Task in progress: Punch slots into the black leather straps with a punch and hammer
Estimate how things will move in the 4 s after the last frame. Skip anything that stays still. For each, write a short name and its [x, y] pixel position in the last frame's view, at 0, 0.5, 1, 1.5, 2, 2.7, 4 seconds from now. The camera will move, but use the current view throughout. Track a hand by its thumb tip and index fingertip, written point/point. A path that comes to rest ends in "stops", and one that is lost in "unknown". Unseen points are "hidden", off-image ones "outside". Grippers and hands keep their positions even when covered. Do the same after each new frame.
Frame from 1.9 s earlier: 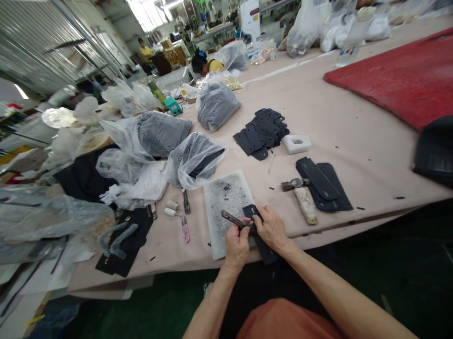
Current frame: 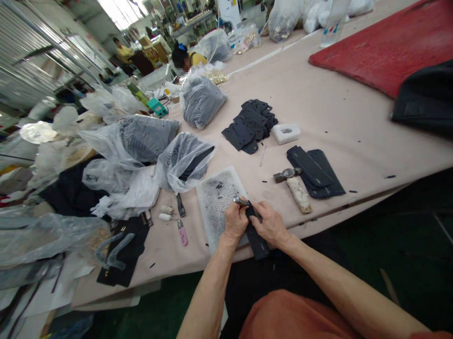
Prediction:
metal slot punch: [241, 202] [243, 199] [244, 200] [244, 200] [244, 199] [242, 200] [221, 207]
hammer with wrapped handle: [296, 187] [292, 186] [280, 176] [246, 184] [285, 88] [272, 189] [273, 190]
left hand: [244, 206]/[248, 203] [244, 207]/[248, 203] [245, 208]/[248, 206] [244, 208]/[247, 206] [244, 208]/[247, 207] [244, 207]/[247, 204] [233, 208]/[236, 203]
right hand: [256, 214]/[252, 204] [293, 199]/[295, 191] [282, 191]/[281, 168] [267, 206]/[243, 175] [272, 205]/[242, 162] [273, 195]/[272, 182] [253, 218]/[247, 209]

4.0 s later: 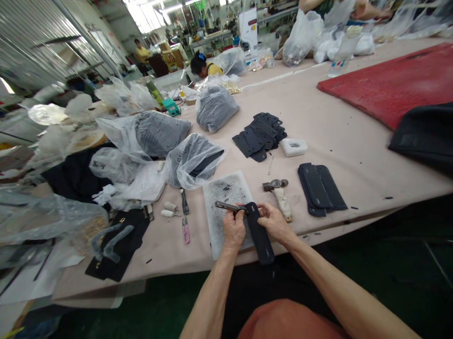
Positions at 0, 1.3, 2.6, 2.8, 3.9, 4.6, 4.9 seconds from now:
metal slot punch: [229, 207] [238, 206] [228, 197] [227, 196] [235, 206] [238, 210] [238, 210]
black leather strap: [259, 234] [268, 251] [255, 231] [255, 227] [247, 200] stops
left hand: [241, 210]/[243, 206] [253, 210]/[249, 214] [240, 199]/[238, 202] [240, 195]/[238, 200] [247, 212]/[250, 208] stops
right hand: [260, 222]/[254, 212] [263, 220]/[264, 220] [332, 245]/[331, 242] [286, 237]/[282, 232] [258, 219]/[254, 209] stops

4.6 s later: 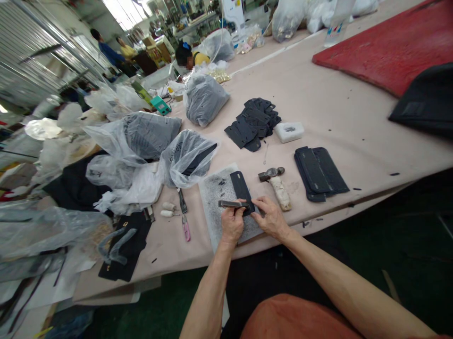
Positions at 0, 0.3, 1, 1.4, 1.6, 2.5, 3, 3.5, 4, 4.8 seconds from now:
metal slot punch: [232, 204] [232, 205] [240, 202] [241, 202] [240, 202] [240, 201] [241, 202] [239, 204] [236, 206] [235, 204]

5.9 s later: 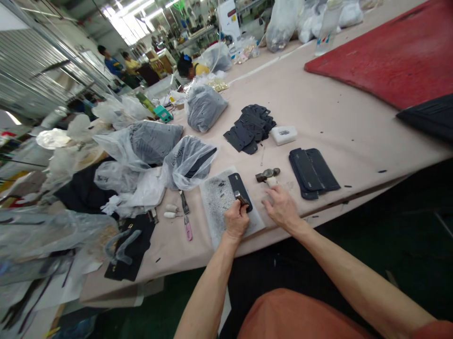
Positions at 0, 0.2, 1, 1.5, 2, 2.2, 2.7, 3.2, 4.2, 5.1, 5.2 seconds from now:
metal slot punch: [241, 199] [242, 199] [244, 199] [245, 200] [245, 201] [245, 198] [245, 200] [238, 200] [224, 202] stops
hammer with wrapped handle: [273, 185] [275, 185] [271, 188] [240, 194] [242, 188] [257, 187] [277, 185] [279, 187] stops
black leather strap: [240, 191] [240, 191] [240, 191] [240, 191] [240, 191] [240, 191] [240, 191] [240, 192] [239, 136] hidden hidden
left hand: [244, 206]/[246, 204] [244, 206]/[246, 203] [243, 207]/[246, 201] [243, 207]/[247, 202] [244, 207]/[247, 202] [244, 207]/[247, 203] [244, 207]/[247, 203] [241, 205]/[244, 203] [232, 206]/[235, 205] stops
right hand: [265, 201]/[265, 193] [276, 197]/[281, 188] [267, 194]/[266, 188] [260, 206]/[240, 181] [262, 203]/[237, 180] unknown

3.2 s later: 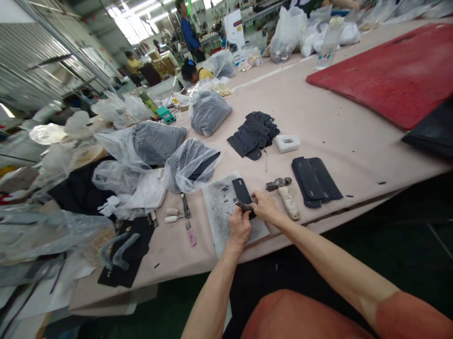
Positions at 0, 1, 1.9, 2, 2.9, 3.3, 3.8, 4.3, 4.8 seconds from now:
metal slot punch: [242, 205] [228, 207] [227, 205] [228, 207] [211, 217] [215, 216] [235, 198] stops
black leather strap: [243, 197] [246, 142] hidden hidden hidden hidden hidden hidden hidden
black leather strap: hidden hidden [312, 177] [311, 179] [253, 211] [263, 219] [259, 224] stops
left hand: [246, 210]/[248, 209] [236, 211]/[239, 210] [238, 210]/[239, 208] [238, 210]/[239, 209] [223, 216]/[225, 218] [225, 216]/[227, 217] [241, 203]/[245, 200] stops
right hand: [252, 204]/[251, 198] [255, 149]/[254, 149] [304, 182]/[314, 175] [308, 181]/[315, 176] [265, 212]/[261, 205] [261, 209]/[263, 212] [259, 211]/[261, 216] [257, 211]/[253, 204] [257, 211]/[253, 203]

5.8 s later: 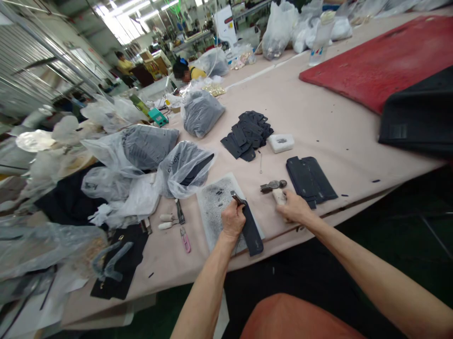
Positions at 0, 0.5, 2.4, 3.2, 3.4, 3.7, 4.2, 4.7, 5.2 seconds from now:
metal slot punch: [237, 199] [240, 196] hidden [220, 199] [219, 201] [228, 203] [228, 203] [229, 209] [228, 210]
hammer with wrapped handle: [280, 197] [273, 133] [274, 188] stops
black leather strap: [250, 229] [250, 229] [242, 209] [251, 224] [249, 215] [243, 204] [239, 201] stops
right hand: [279, 206]/[281, 198] [266, 176]/[264, 140] [251, 202]/[245, 191] [249, 212]/[253, 212] [246, 202]/[250, 205] [248, 196]/[247, 198] [254, 211]/[250, 206] [250, 218]/[247, 210] [250, 219]/[248, 210]

